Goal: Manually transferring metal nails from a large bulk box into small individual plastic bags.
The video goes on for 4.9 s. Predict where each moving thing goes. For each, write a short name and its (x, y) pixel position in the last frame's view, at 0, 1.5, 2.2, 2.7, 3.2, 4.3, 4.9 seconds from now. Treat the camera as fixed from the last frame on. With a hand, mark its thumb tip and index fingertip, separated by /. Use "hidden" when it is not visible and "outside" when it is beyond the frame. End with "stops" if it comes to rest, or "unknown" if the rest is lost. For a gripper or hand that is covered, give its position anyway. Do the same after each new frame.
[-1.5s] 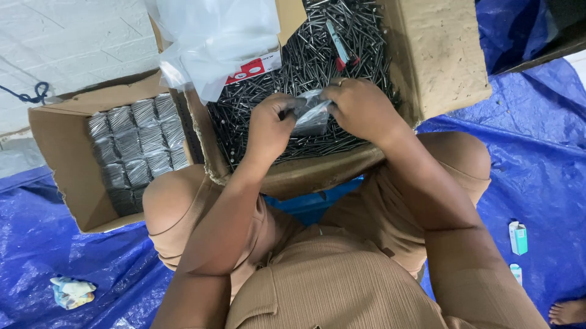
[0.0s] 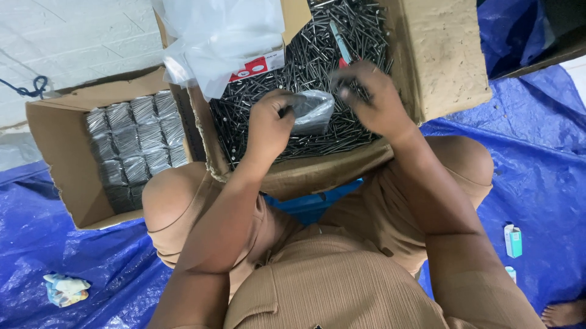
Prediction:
few metal nails: hidden (349, 97) (322, 99) hidden hidden hidden hidden
few metal nails: hidden hidden hidden hidden hidden (353, 90) (342, 83)
right hand: (336, 94)/(330, 81) (346, 101)/(361, 96) (325, 99)/(352, 70) (307, 112)/(310, 118) (334, 93)/(328, 84) (349, 96)/(348, 87) (364, 78)/(353, 70)

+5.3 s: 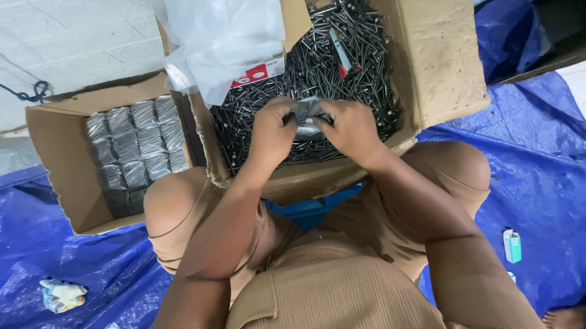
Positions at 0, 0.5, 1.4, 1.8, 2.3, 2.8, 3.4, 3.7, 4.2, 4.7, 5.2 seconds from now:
few metal nails: hidden hidden hidden hidden hidden hidden hidden hidden (344, 95) (369, 75) hidden
right hand: (317, 120)/(314, 112) (319, 118)/(316, 113) (342, 120)/(341, 117) (351, 118)/(351, 112) (359, 86)/(369, 69) (313, 119)/(310, 125) (347, 127)/(342, 112) (345, 120)/(348, 106) (337, 98)/(333, 92) (353, 77)/(373, 49) (316, 118)/(315, 128)

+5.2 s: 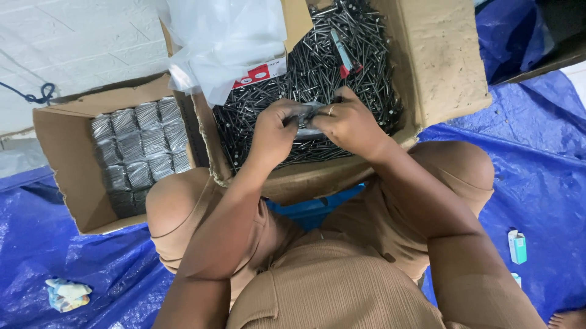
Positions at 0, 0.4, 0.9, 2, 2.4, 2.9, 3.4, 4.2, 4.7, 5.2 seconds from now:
right hand: (318, 117)/(317, 126) (328, 105)/(318, 104) (353, 127)/(348, 117) (321, 116)/(334, 80) (315, 116)/(307, 103) (351, 126)/(340, 120) (350, 87)/(356, 61) (327, 115)/(319, 111) (359, 117)/(355, 102) (330, 110)/(338, 106)

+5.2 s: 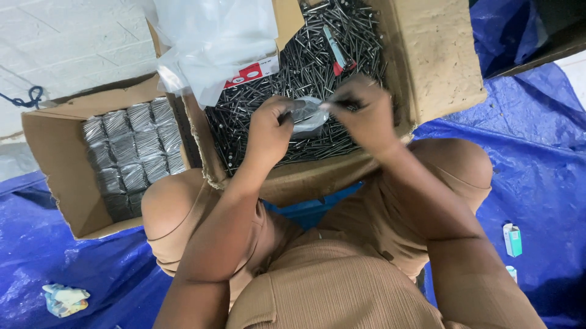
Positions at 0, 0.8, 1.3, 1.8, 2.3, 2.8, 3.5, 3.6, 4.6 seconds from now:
small clear plastic bag of nails: (308, 117) (309, 119) (312, 116) (313, 115) (313, 115) (309, 121) (299, 120) (300, 120) (318, 135)
left hand: (289, 114)/(302, 105) (292, 115)/(307, 106) (291, 117)/(307, 107) (291, 115)/(306, 103) (292, 116)/(304, 107) (293, 120)/(304, 113) (289, 120)/(303, 107) (289, 118)/(303, 106) (321, 131)/(326, 123)
right hand: (325, 107)/(333, 102) (324, 109)/(316, 102) (349, 112)/(342, 101) (357, 117)/(354, 93) (357, 101)/(351, 95) (303, 122)/(300, 107) (313, 118)/(308, 126) (312, 123)/(307, 127) (319, 133)/(317, 129)

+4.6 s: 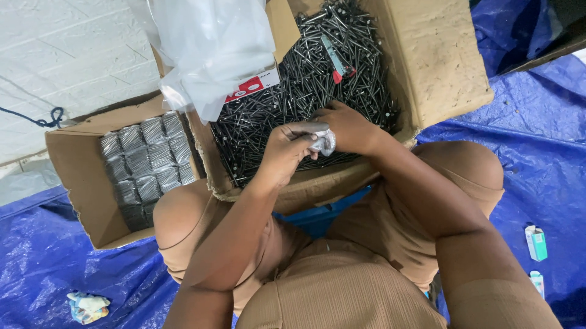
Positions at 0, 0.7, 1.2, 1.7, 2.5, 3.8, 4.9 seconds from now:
small clear plastic bag of nails: (319, 140) (325, 140) (327, 124) (322, 139) (326, 130) (319, 131) (313, 121)
left hand: (319, 136)/(324, 128) (327, 116)/(328, 110) (325, 114)/(326, 104) (308, 138)/(325, 137) (316, 101)/(319, 90) (298, 133)/(313, 136) (298, 121)/(310, 105)
right hand: (321, 138)/(318, 134) (323, 137)/(320, 131) (321, 134)/(316, 125) (325, 142)/(322, 137) (330, 136)/(340, 135) (347, 124)/(348, 109) (327, 101)/(324, 114)

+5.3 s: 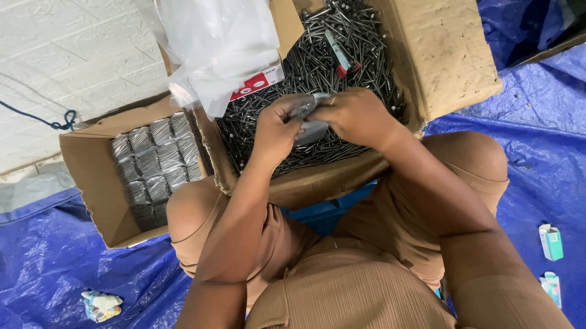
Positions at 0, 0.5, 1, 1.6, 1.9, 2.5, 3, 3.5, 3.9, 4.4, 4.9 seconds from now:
small clear plastic bag of nails: (310, 120) (314, 117) (323, 125) (313, 122) (310, 127) (308, 120) (308, 121) (313, 113) (314, 115) (314, 115) (311, 122)
left hand: (297, 118)/(310, 101) (296, 123)/(315, 102) (307, 125)/(325, 111) (294, 121)/(312, 103) (295, 124)/(311, 107) (293, 121)/(310, 113) (291, 117)/(304, 106) (293, 119)/(306, 106) stops
right hand: (330, 111)/(317, 118) (358, 123)/(341, 113) (350, 113)/(346, 102) (340, 101)/(334, 106) (312, 108)/(311, 114) (321, 125)/(320, 113) (325, 118)/(316, 105) (346, 119)/(343, 114) (343, 131)/(347, 120) (353, 96)/(352, 81) (324, 106)/(316, 110)

